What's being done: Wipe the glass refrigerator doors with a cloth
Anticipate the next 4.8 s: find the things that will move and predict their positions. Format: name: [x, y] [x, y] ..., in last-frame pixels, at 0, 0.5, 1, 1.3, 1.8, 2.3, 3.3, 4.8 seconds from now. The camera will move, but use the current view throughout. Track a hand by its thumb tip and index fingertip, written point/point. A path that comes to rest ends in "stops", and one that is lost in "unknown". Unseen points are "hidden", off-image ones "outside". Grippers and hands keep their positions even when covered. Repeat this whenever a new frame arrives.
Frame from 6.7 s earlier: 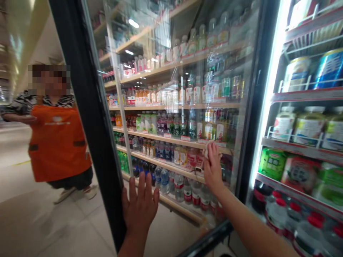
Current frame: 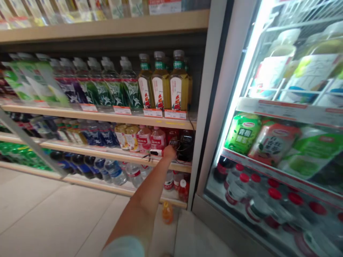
black smartphone: [185, 146] [183, 143] [145, 190] outside hidden hidden hidden hidden
left hand: [179, 146]/[176, 145] [181, 146]/[178, 144] [136, 189]/[140, 182] outside unknown

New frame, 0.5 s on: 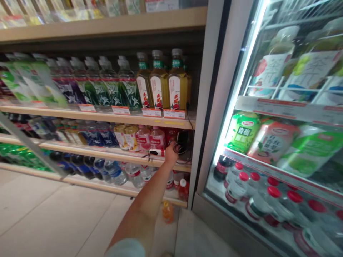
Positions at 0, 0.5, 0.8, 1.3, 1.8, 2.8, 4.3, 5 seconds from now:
black smartphone: [182, 143] [144, 190] outside hidden hidden hidden hidden [134, 220]
left hand: [180, 146]/[177, 143] [135, 189]/[139, 182] outside unknown

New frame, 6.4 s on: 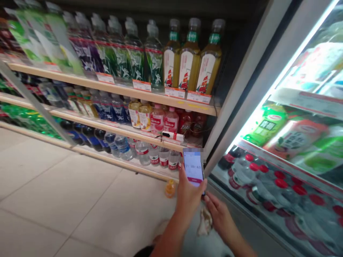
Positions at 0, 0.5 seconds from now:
left hand: [203, 180]/[182, 163] [184, 170]/[186, 161]

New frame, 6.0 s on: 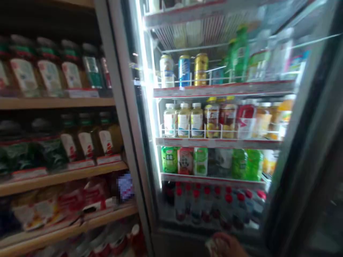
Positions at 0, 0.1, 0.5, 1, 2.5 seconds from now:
small beige cloth: [215, 247] [220, 230] [247, 143] [214, 137] [217, 143]
right hand: [214, 244]/[213, 238] [222, 232]/[217, 223] [233, 153]/[229, 137] [216, 141]/[209, 128] [216, 143]/[208, 130]

